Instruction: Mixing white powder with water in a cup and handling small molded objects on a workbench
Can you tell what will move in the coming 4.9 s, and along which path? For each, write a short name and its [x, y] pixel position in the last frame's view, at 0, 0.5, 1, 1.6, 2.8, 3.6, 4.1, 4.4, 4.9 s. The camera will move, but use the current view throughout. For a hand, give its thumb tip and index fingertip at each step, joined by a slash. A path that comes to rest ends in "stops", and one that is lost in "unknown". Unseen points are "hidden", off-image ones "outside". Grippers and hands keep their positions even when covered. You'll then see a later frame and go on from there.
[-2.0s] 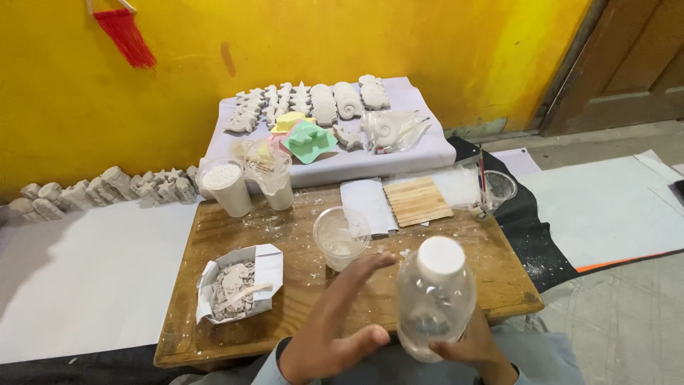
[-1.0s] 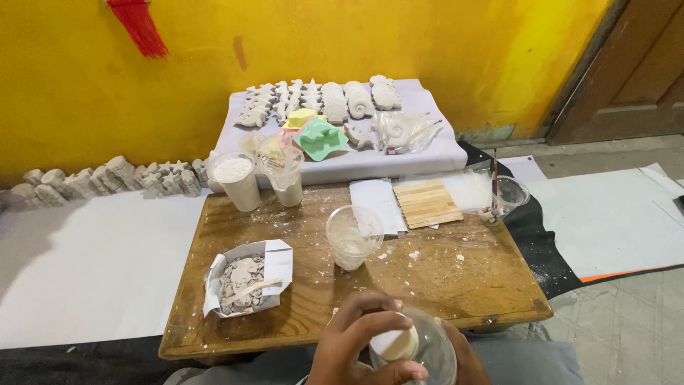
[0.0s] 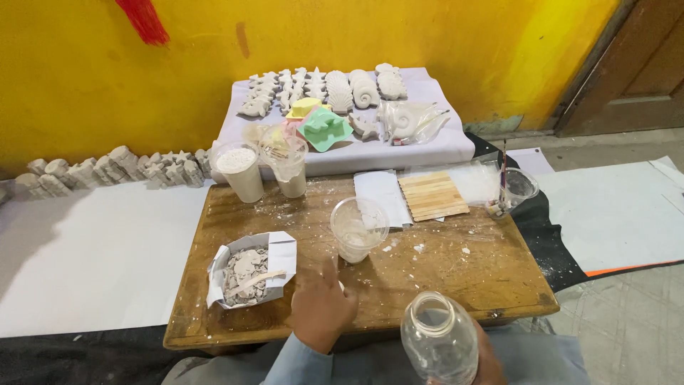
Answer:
clear plastic water bottle: [440, 343] [501, 328] [494, 255] [493, 240] [506, 233] [503, 233] [495, 232] [502, 223] [510, 205]
white bottle cap: [339, 288] [342, 281] [345, 274] stops
clear plastic mixing cup: [358, 229] [358, 228] [358, 205] [388, 247] [392, 251] [391, 252] [378, 231] [369, 215] [383, 221]
clear plastic spoon: [373, 229] [373, 226] [345, 213] [367, 247] [370, 252] [368, 252] [361, 213] [351, 207] [372, 239]
left hand: [346, 291]/[327, 263] [377, 258]/[324, 223] [384, 223]/[339, 185] [399, 276]/[380, 220] [399, 281]/[385, 225] [400, 283]/[384, 225] [386, 243]/[388, 209] [381, 229]/[364, 195] [397, 247]/[369, 200]
right hand: [426, 380]/[446, 305] [478, 357]/[509, 293] [484, 291]/[522, 234] [491, 261]/[525, 222] [500, 248]/[533, 220] [500, 245]/[534, 217] [499, 267]/[536, 212] [490, 265]/[525, 214] [484, 236]/[535, 206]

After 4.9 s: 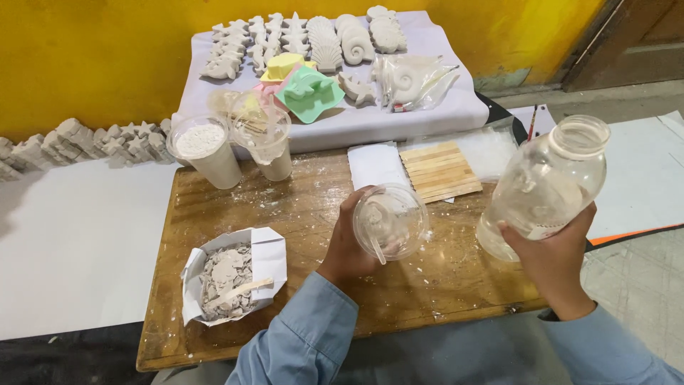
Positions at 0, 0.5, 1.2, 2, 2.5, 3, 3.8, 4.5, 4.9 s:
clear plastic water bottle: [540, 192] [558, 198] stops
clear plastic mixing cup: [389, 222] [377, 216] [358, 195] [376, 210] stops
clear plastic spoon: [376, 245] [359, 226] [363, 216] [383, 215] [388, 212] [377, 213] [377, 204] [378, 216] [384, 225]
left hand: [403, 244]/[369, 192] [394, 244]/[358, 183] [380, 209]/[343, 188] [399, 230]/[366, 203] [400, 229]/[369, 201] [402, 233]/[372, 204] stops
right hand: [504, 227]/[569, 192] [514, 219]/[585, 198] [367, 240]/[363, 206] [385, 211]/[385, 208] [394, 213]/[391, 209] [382, 218]/[379, 215] [385, 214]/[381, 211] [384, 220]/[381, 220] [385, 223]/[384, 222]

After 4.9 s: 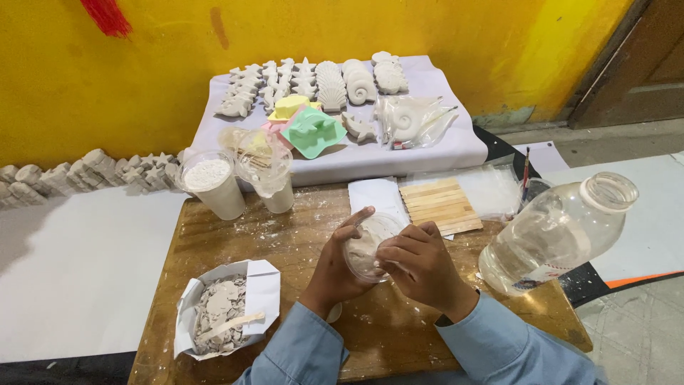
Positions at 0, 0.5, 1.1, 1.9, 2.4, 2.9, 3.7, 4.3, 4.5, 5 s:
clear plastic spoon: [375, 262] [367, 239] [376, 250] [369, 242] [373, 260] [371, 250] [388, 249] [381, 259] [370, 252] [365, 247]
right hand: [377, 260]/[375, 259] [382, 252]/[370, 252] [383, 247]/[381, 246] [381, 250]/[373, 250] [378, 257]/[376, 257] [377, 252]/[375, 251] [394, 249]/[393, 248] [382, 254]/[384, 256] [376, 252]/[375, 252] [385, 251]/[373, 255]

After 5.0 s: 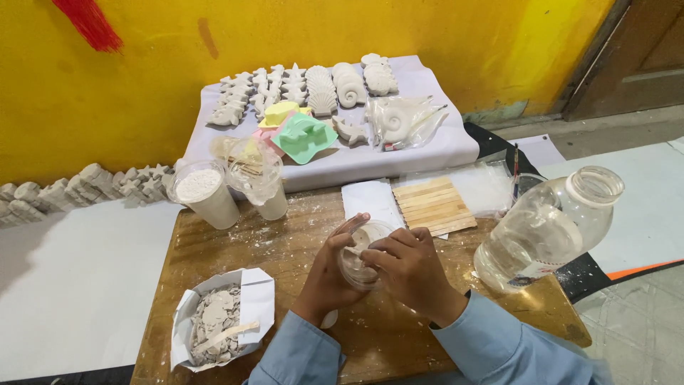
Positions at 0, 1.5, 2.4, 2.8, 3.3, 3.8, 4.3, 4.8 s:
clear plastic spoon: [357, 251] [361, 244] [363, 246] [361, 257] [362, 248] [362, 253] [360, 241] [358, 236]
right hand: [377, 255]/[364, 260] [382, 251]/[366, 262] [380, 255]/[369, 264] [371, 257]/[364, 257] [367, 257]/[367, 255] [366, 253]/[367, 250] [365, 247]/[367, 249] [365, 247]/[364, 243]

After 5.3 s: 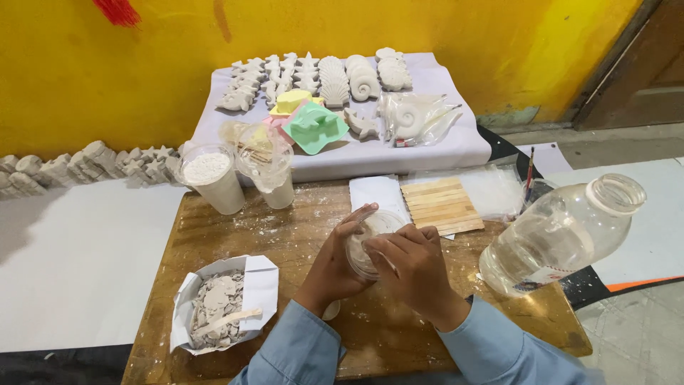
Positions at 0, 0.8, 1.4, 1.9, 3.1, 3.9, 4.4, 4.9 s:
right hand: [369, 246]/[367, 241] [369, 245]/[367, 241] [373, 243]/[370, 238] [371, 240]/[367, 237] [379, 247]/[368, 252] [383, 246]/[369, 254] [378, 250]/[372, 250] [378, 248]/[373, 247]

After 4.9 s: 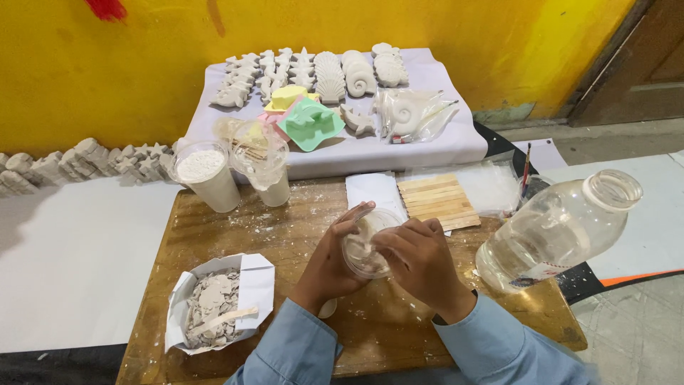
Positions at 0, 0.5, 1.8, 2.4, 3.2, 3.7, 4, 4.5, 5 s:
clear plastic water bottle: [552, 233] [552, 233] [531, 245] [514, 286] [505, 284] stops
clear plastic mixing cup: [372, 243] [372, 243] [382, 292] [381, 332] stops
clear plastic spoon: [369, 245] [370, 245] [407, 310] [396, 362] stops
left hand: [385, 266]/[362, 234] [388, 267]/[363, 235] [353, 326]/[391, 252] [340, 350]/[397, 284] [338, 342]/[394, 283] [338, 347]/[394, 283] stops
right hand: [375, 245]/[371, 245] [376, 244]/[374, 243] [497, 263]/[584, 227] [485, 302]/[542, 277] [482, 296]/[506, 283] [483, 293]/[502, 282] [485, 293]/[500, 282] [488, 291]/[500, 283] [503, 295]/[499, 285]

